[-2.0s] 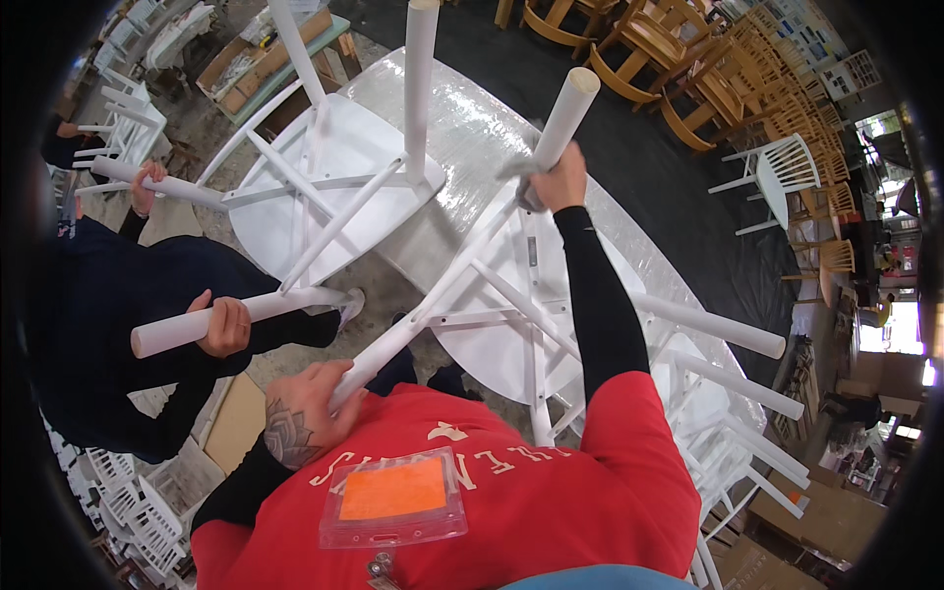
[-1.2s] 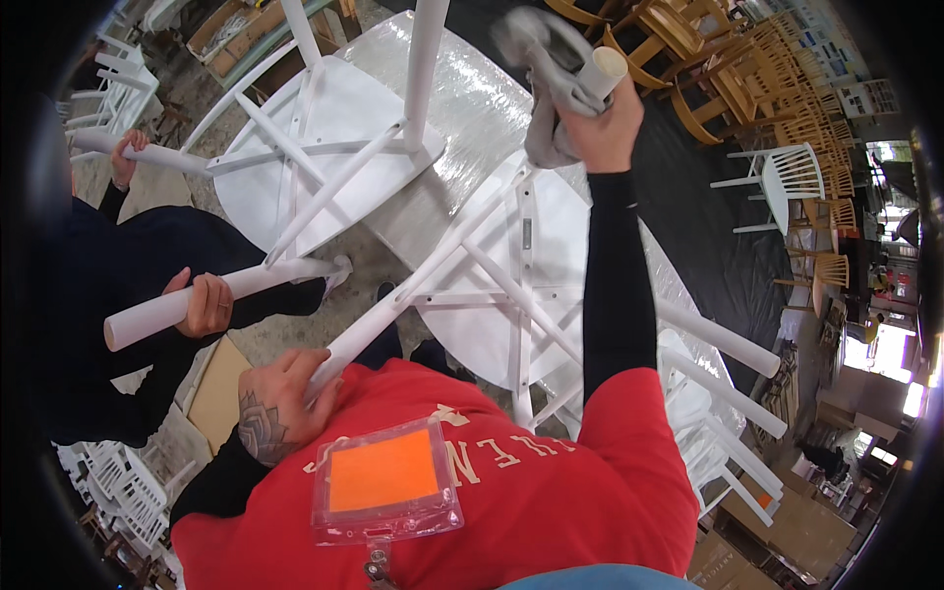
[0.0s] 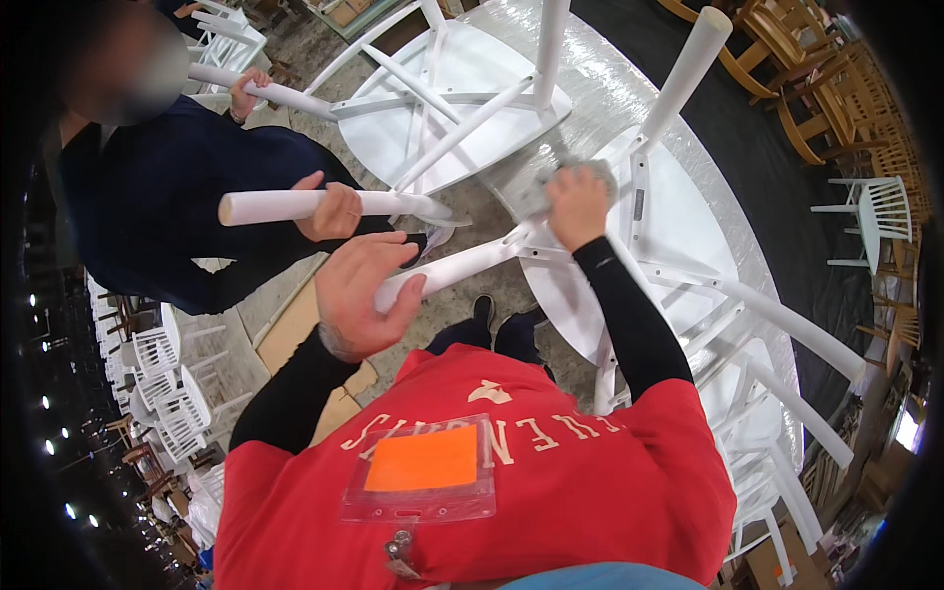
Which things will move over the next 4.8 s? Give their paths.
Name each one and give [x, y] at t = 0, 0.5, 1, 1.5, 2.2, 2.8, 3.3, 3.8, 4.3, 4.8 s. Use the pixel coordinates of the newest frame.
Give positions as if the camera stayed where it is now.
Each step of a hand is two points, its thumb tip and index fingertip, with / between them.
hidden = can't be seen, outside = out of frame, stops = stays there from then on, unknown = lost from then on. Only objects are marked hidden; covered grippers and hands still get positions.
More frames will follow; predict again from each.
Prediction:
gray cloth rag: [553, 180] [563, 183] [494, 231] [497, 241] [417, 253] [559, 242] [618, 321] [639, 252] [587, 325] [532, 463]
left hand: [416, 281]/[411, 256] [400, 382]/[403, 277] [328, 373]/[345, 254] [337, 393]/[343, 269] [336, 334]/[351, 259] [368, 341]/[386, 278] [379, 332]/[391, 286] [362, 319]/[384, 274] [369, 253]/[380, 228] [389, 324]/[373, 316]
right hand: [553, 203]/[551, 192] [562, 187]/[562, 182] [498, 239]/[503, 228] [489, 261]/[496, 247] [478, 245]/[440, 223] [542, 247]/[548, 240] [604, 337]/[624, 328] [624, 220]/[653, 209] [548, 329]/[554, 323] [535, 455]/[538, 456]

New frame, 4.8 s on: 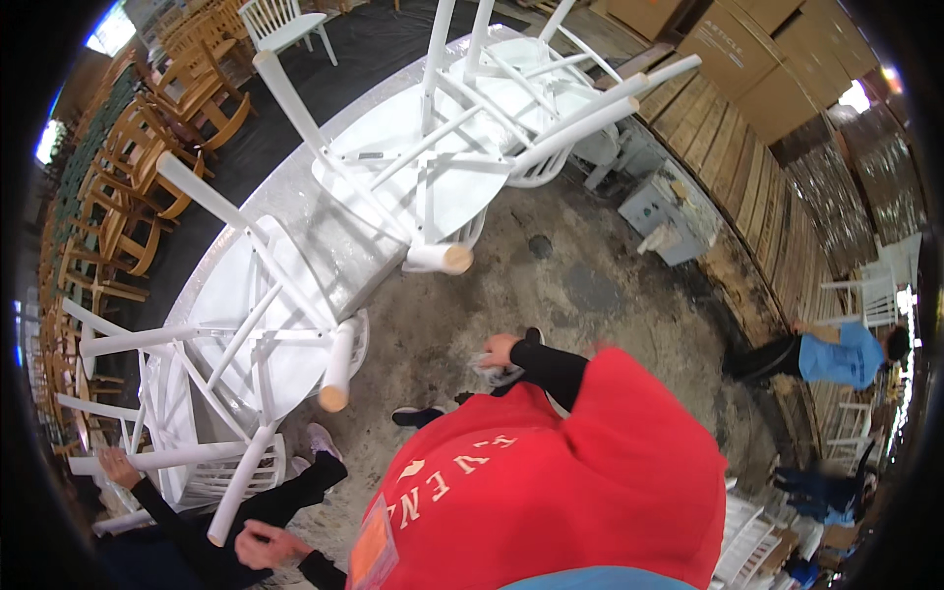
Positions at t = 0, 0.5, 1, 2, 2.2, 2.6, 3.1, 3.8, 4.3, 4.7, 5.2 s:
gray cloth rag: [494, 366] [601, 231] [648, 204] [647, 43] [657, 30] [712, 24] [763, 115] [779, 157] [664, 164] [580, 140] [521, 144]
white spindle-back chair: [528, 100] [528, 100] [544, 83] [566, 50] [575, 40] [668, 16] [758, 67] [787, 91] [772, 92] stops
left hand: [241, 519]/[247, 528] [572, 263]/[562, 248] [605, 117]/[592, 99] [554, 155]/[545, 169] [535, 133]/[533, 141] outside unknown
right hand: [476, 368]/[488, 359] [603, 227]/[603, 221] [648, 193]/[644, 181] [644, 13]/[632, 12] outside [740, 22]/[724, 15] [754, 105]/[756, 107] [778, 136]/[775, 136] [669, 149]/[658, 152] [572, 123]/[559, 122] [500, 127]/[494, 132]

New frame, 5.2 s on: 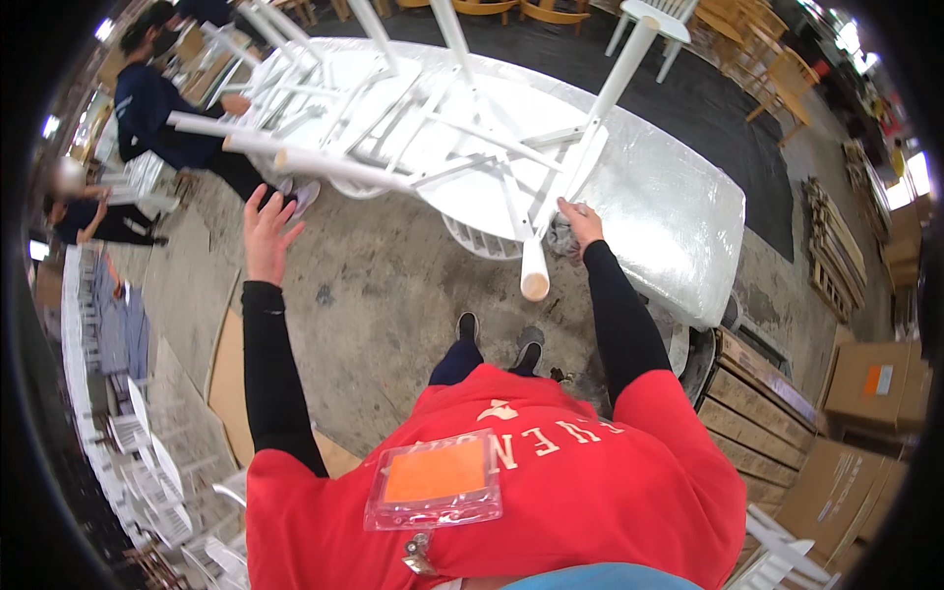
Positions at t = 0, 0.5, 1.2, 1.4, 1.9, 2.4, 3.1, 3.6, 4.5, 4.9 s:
gray cloth rag: [562, 236] [555, 213] [694, 292] [700, 302] [688, 377] [507, 326] [361, 141] [361, 121] [541, 180] [554, 207]
white spindle-back chair: [499, 155] [514, 158] [653, 243] [661, 247] [660, 229] stops
white spindle-back chair: [369, 118] [369, 118] [369, 118] [369, 118] [369, 118] [369, 118] [331, 103] [329, 100] [479, 140] [486, 143]
left hand: [275, 197]/[272, 186] [316, 157]/[320, 159] [549, 272]/[544, 269] [578, 278]/[570, 275] [530, 323]/[517, 287] [282, 231]/[281, 260] [209, 144]/[206, 147] [223, 123]/[229, 124] [331, 136]/[333, 138] [343, 156]/[345, 151]
right hand: [559, 198]/[568, 204] [557, 201]/[565, 195] [695, 289]/[702, 277] [701, 294]/[708, 283] [700, 351]/[696, 351] [497, 314]/[509, 320] [350, 117]/[372, 123] [356, 119]/[365, 114] [534, 175]/[545, 168] [558, 203]/[556, 210]

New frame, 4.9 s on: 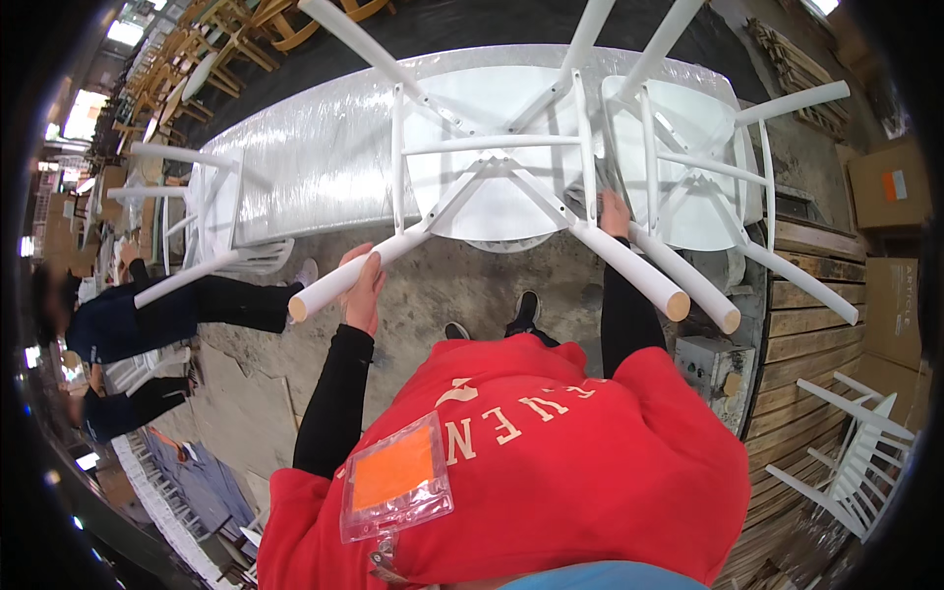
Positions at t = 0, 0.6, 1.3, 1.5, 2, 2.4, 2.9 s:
gray cloth rag: [596, 192] [576, 285] [362, 253] [341, 274] [422, 169] [462, 235] [485, 342]
left hand: [377, 257]/[370, 247] [372, 273]/[369, 268] [370, 286]/[330, 252] [365, 292]/[319, 262] [370, 298]/[298, 252] [360, 283]/[365, 257] [417, 223]/[416, 228]
right hand: [601, 188]/[597, 192] [578, 255]/[596, 250] [380, 251]/[373, 253] [346, 279]/[340, 282] [406, 128]/[408, 121] [485, 214]/[483, 215] [499, 318]/[496, 321]

